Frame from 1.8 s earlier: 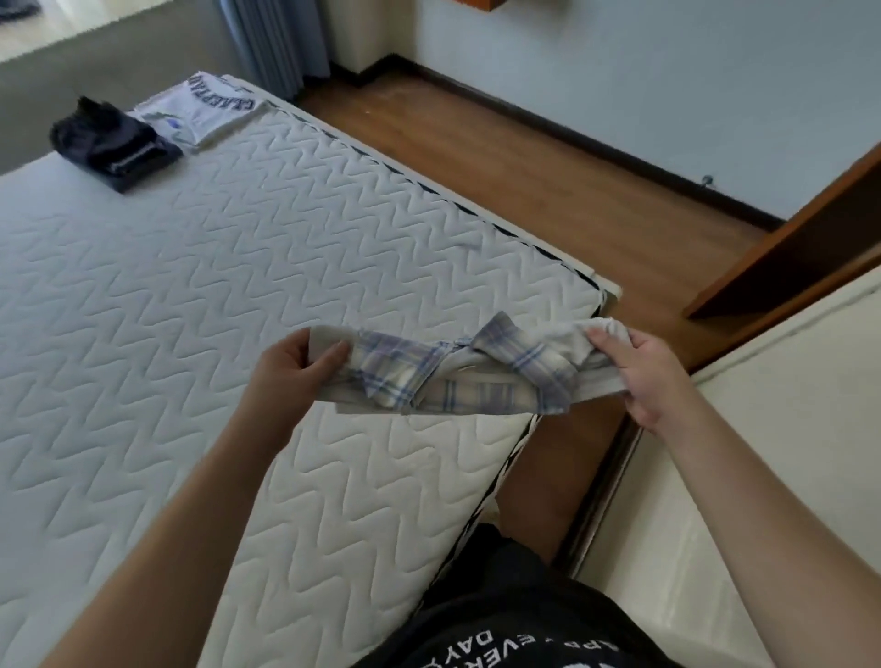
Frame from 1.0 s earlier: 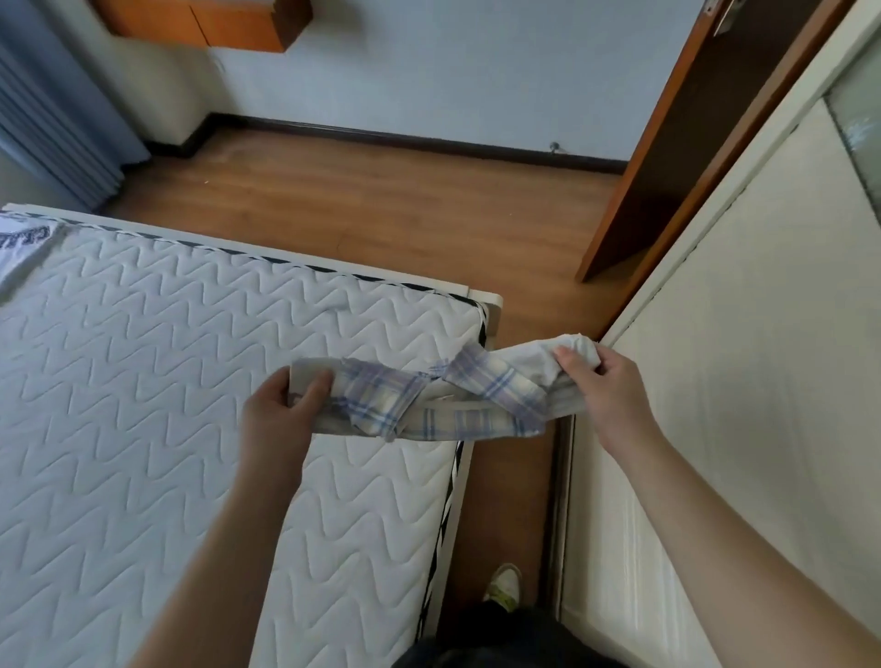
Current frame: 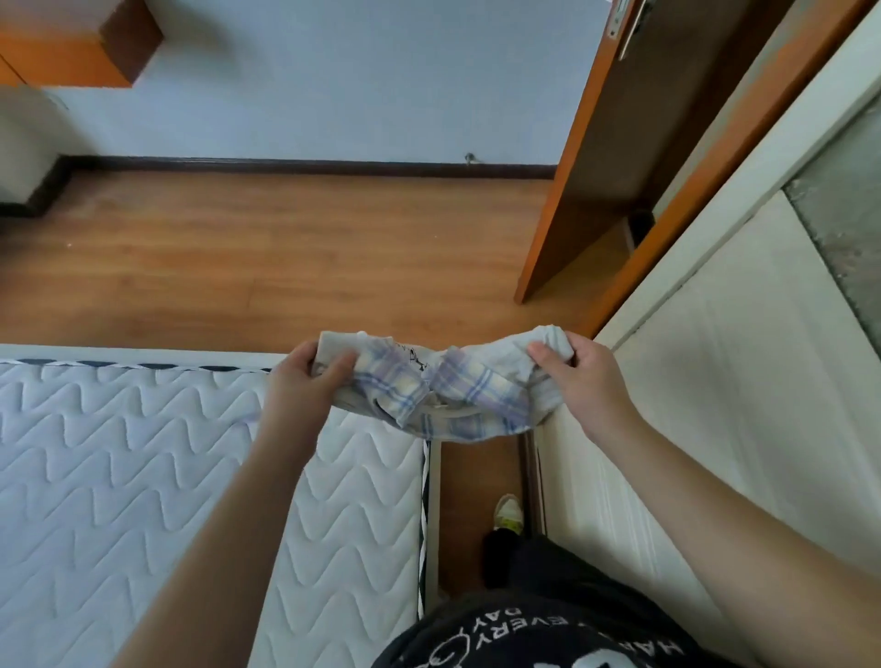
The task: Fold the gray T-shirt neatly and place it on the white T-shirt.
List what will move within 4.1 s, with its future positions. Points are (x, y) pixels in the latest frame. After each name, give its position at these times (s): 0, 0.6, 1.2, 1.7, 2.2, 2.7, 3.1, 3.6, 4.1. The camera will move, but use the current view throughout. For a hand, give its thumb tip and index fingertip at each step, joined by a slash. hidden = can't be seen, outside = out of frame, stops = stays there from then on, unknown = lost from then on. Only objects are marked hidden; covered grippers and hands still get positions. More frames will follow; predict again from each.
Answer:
gray T-shirt with plaid collar: (443, 383) (374, 260) (357, 190) (306, 154) (205, 186) (32, 166) outside outside outside
left hand: (349, 355)/(350, 350) (287, 236)/(286, 237) (283, 154)/(282, 163) (242, 125)/(242, 130) (118, 184)/(121, 188) outside outside outside outside
right hand: (528, 340)/(528, 352) (427, 189)/(428, 197) (389, 121)/(390, 128) (311, 68)/(314, 83) (185, 90)/(192, 106) outside outside outside outside

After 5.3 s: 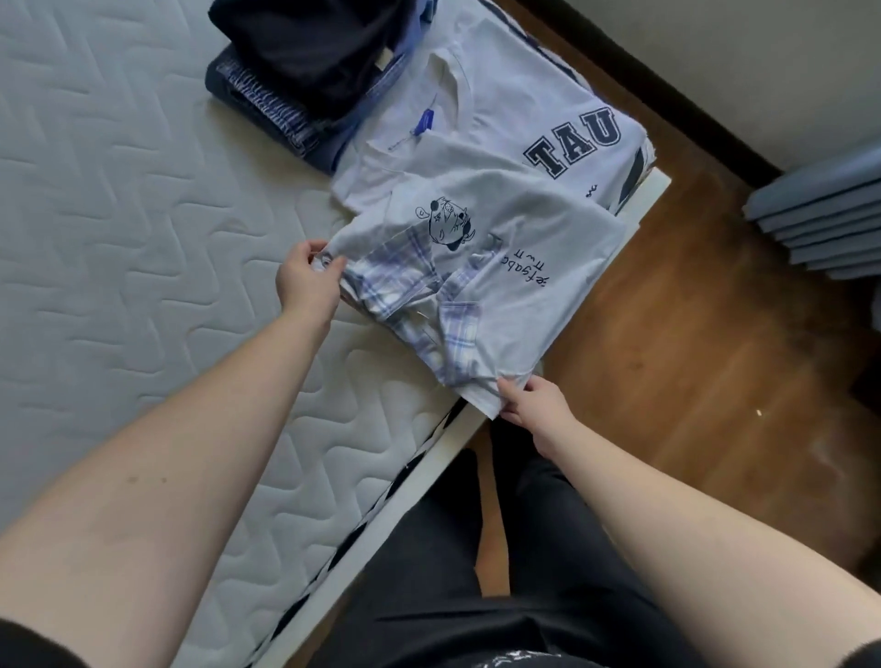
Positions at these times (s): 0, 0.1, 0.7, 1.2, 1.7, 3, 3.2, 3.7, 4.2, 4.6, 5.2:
gray T-shirt with plaid collar: (475, 275) (467, 276) (464, 261) (464, 261) (457, 271) (451, 249) (444, 227) (517, 148) (617, 162) (634, 171) (534, 156)
left hand: (340, 258)/(328, 249) (334, 261)/(321, 253) (334, 329)/(320, 317) (406, 375)/(401, 371) (487, 390)/(451, 411) (467, 363)/(460, 360) (454, 342)/(439, 337) (403, 272)/(396, 270) (427, 170)/(439, 157) (500, 200)/(507, 187) (404, 187)/(408, 186)
right hand: (499, 377)/(497, 375) (485, 384)/(483, 383) (488, 393)/(494, 395) (436, 299)/(434, 293) (385, 261)/(367, 254) (371, 196)/(392, 182) (407, 118)/(432, 109) outside outside outside outside

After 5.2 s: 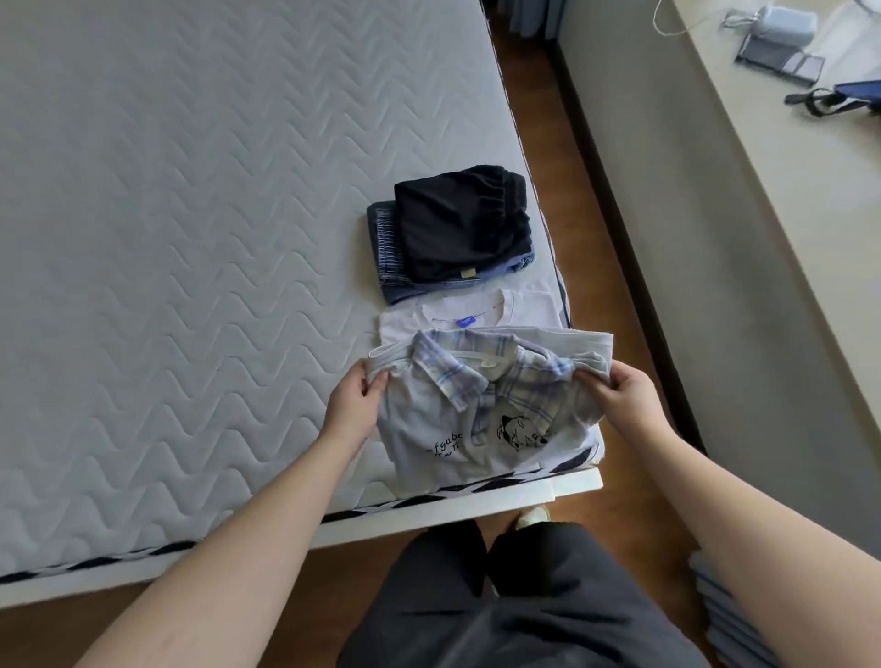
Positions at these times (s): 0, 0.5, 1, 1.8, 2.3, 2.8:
gray T-shirt with plaid collar: (485, 406) (477, 380) stops
left hand: (385, 369)/(388, 370) (393, 326)/(396, 327) (406, 373)/(397, 370) (434, 444)/(424, 444) (424, 434)/(397, 416) (487, 423)/(471, 390)
right hand: (574, 372)/(573, 366) (540, 305)/(545, 318) (534, 315)/(544, 320) (557, 420)/(569, 422) (571, 412)/(587, 397) (506, 417)/(511, 384)

